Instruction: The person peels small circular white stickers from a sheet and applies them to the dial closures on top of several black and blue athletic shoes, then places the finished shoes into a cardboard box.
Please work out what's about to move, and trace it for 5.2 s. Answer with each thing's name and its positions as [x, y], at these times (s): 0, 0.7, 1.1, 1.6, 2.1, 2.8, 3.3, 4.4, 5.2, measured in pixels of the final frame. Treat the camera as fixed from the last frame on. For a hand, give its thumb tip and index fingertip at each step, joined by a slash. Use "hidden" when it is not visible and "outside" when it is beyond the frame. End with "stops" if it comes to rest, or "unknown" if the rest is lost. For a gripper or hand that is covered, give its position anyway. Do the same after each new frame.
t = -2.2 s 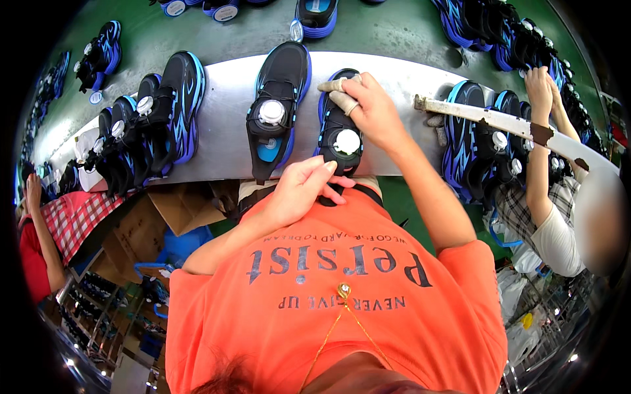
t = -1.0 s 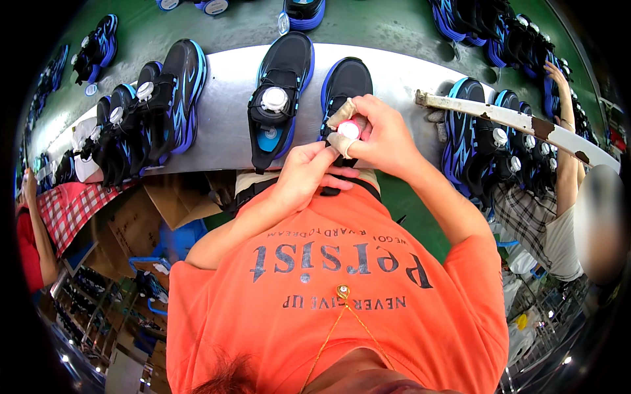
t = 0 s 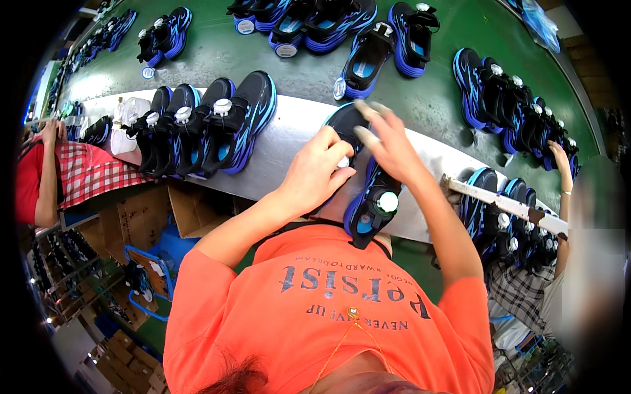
black and blue dial shoe: [375, 199] [375, 199] [375, 199] [375, 199] [375, 199] [375, 199] [382, 185] [372, 37] [360, 32]
black and blue dial shoe: [337, 153] [334, 169] [334, 169] [335, 170] [334, 155] [335, 159] [332, 161] [332, 14] [331, 12]
black and blue dial shoe: [367, 59] [367, 59] [367, 59] [367, 59] [367, 59] [367, 59] [367, 59] [472, 84] [456, 76]
black and blue dial shoe: [411, 37] [411, 37] [411, 37] [411, 37] [411, 37] [411, 37] [411, 37] [493, 66] [476, 60]
black and blue dial shoe: [292, 26] [292, 26] [292, 26] [292, 26] [292, 26] [292, 26] [292, 26] [292, 26] outside
black and blue dial shoe: [338, 24] [338, 24] [338, 24] [338, 24] [338, 24] [338, 24] [338, 24] [338, 24] [293, 6]
black and blue dial shoe: [246, 10] [246, 10] [246, 10] [246, 10] [246, 10] [246, 10] [246, 10] [246, 10] [208, 1]
black and blue dial shoe: [271, 11] [271, 11] [271, 11] [271, 11] [271, 11] [271, 11] [271, 11] [271, 11] outside
left hand: [349, 172]/[351, 155] [342, 192]/[345, 164] [338, 186]/[350, 167] [333, 189]/[346, 168] [325, 185]/[338, 192] [327, 184]/[343, 187] [362, 227]/[361, 183] [358, 43]/[369, 16] [212, 36]/[213, 24]
right hand: [362, 134]/[359, 107] [326, 126]/[319, 104] [326, 127]/[318, 105] [331, 125]/[323, 107] [340, 183]/[330, 166] [344, 184]/[339, 163] [336, 79]/[344, 47] [490, 92]/[497, 80] outside

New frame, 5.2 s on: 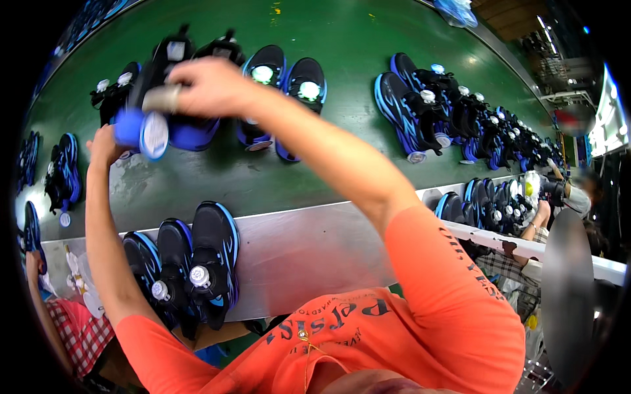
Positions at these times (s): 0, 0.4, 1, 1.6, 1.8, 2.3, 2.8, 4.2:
black and blue dial shoe: [155, 87] [345, 80] [292, 100] stops
black and blue dial shoe: [207, 89] [379, 83] [327, 100] stops
black and blue dial shoe: [108, 100] [117, 110] [335, 290] [322, 285] [302, 271] [297, 274] stops
black and blue dial shoe: [126, 91] [147, 111] [364, 267] [356, 264] [345, 256] [342, 261] [349, 263] [351, 260]
left hand: [127, 145]/[123, 128] [129, 148]/[119, 143] [328, 320]/[324, 293] [316, 303]/[320, 278] [309, 293]/[283, 267] [324, 277]/[322, 264] [328, 271]/[322, 269] [355, 288]/[362, 284]
right hand: [152, 110]/[175, 95] [379, 129]/[378, 112] [366, 275]/[344, 270] [355, 279]/[352, 253] [353, 277]/[358, 234] [368, 270]/[345, 260] [365, 270]/[352, 262] [366, 283]/[361, 266]

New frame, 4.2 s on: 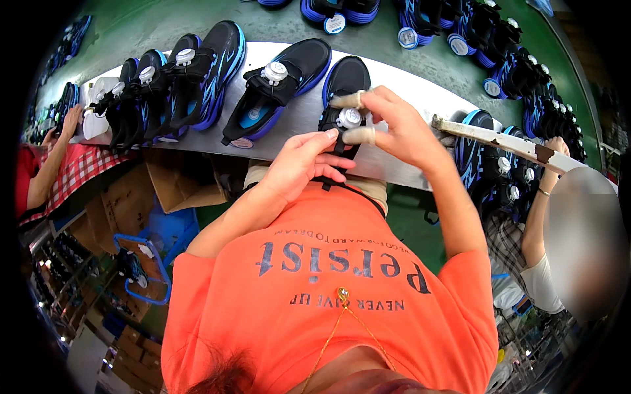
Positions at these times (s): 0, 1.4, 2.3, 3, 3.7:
black and blue dial shoe: [345, 108] [346, 108] [346, 109] [347, 107] [407, 121]
left hand: [337, 134]/[349, 142] [339, 144]/[351, 145] [341, 140]/[353, 142] [341, 138]/[354, 142] [253, 110]/[260, 91]
right hand: [353, 134]/[353, 110] [346, 135]/[346, 112] [349, 137]/[337, 112] [350, 131]/[343, 109] [443, 144]/[434, 99]

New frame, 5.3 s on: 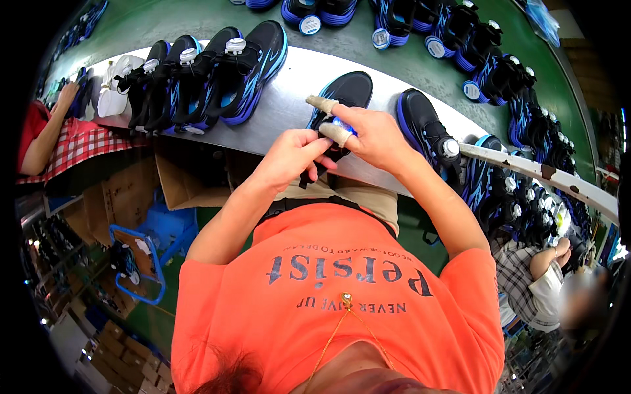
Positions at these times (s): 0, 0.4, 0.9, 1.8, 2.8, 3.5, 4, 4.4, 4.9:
black and blue dial shoe: [301, 10] [301, 10] hidden hidden hidden outside outside [336, 107] [315, 90]
black and blue dial shoe: [337, 10] [337, 10] hidden hidden hidden outside outside [387, 97] [369, 125]
black and blue dial shoe: [335, 118] [334, 114] [333, 113] [332, 111] [332, 114] [324, 101] outside outside outside
black and blue dial shoe: [432, 141] [432, 141] [432, 141] [432, 141] [431, 142] [370, 126] outside outside outside
left hand: [331, 138]/[336, 149] [334, 146]/[342, 150] [332, 151]/[341, 154] [328, 152]/[341, 155] [324, 193]/[338, 158] [351, 183]/[349, 159] outside [318, 124]/[321, 91] [329, 137]/[331, 117]
right hand: [338, 142]/[326, 114] [342, 141]/[335, 115] [340, 142]/[331, 118] [335, 143]/[329, 117] [454, 119]/[449, 109] [265, 17]/outside [516, 5]/outside [345, 170]/[351, 145] [400, 145]/[390, 106]

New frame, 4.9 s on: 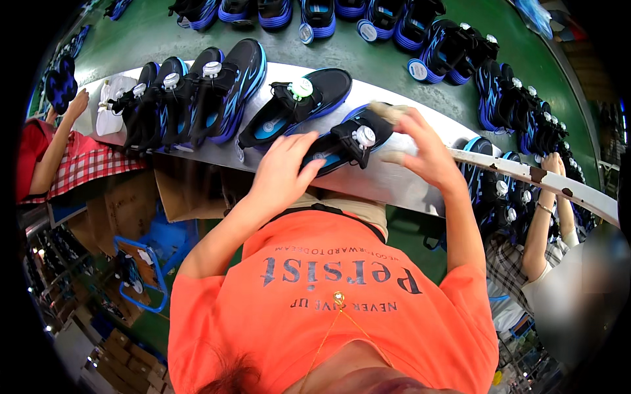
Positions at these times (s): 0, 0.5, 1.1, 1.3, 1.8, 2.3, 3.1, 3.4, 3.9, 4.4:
black and blue dial shoe: [296, 106] [296, 106] [296, 106] [296, 106] [296, 106] [298, 104] [318, 125] [318, 129] [324, 137] [349, 146]
black and blue dial shoe: [350, 141] [355, 147] [360, 151] [364, 146] [363, 148] [360, 166] [360, 166] [360, 166] [360, 166] [369, 161]
left hand: [314, 153]/[315, 133] [330, 133]/[327, 131] [347, 170]/[337, 176] [351, 176]/[350, 185] [356, 177]/[355, 185] [274, 112]/[272, 98] [315, 149]/[319, 154] [317, 152]/[321, 156] [316, 147]/[304, 150] [334, 154]/[342, 145]
right hand: [384, 158]/[372, 119] [367, 157]/[357, 124] [369, 164]/[352, 133] [359, 178]/[341, 140] [360, 173]/[343, 145] [322, 112]/[303, 72] [326, 147]/[301, 123] [316, 145]/[296, 118] [358, 128]/[346, 96] [370, 178]/[376, 157]

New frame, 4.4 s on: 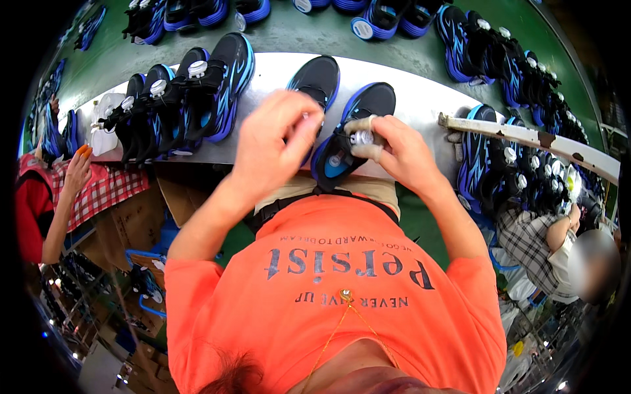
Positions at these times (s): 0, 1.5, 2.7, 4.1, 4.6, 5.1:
black and blue dial shoe: [311, 98] [311, 98] [311, 98] [303, 122] [298, 125] [294, 112]
black and blue dial shoe: [353, 135] [362, 127] [360, 127] [361, 147] stops
left hand: [313, 131]/[320, 121] [358, 163]/[369, 164] [359, 167]/[364, 174] [318, 147]/[316, 108] [312, 145]/[323, 126] [300, 148]/[316, 149]
right hand: [357, 151]/[360, 129] [362, 154]/[358, 132] [365, 154]/[358, 131] [290, 83]/[286, 68] [293, 81]/[287, 67] [320, 145]/[302, 124]

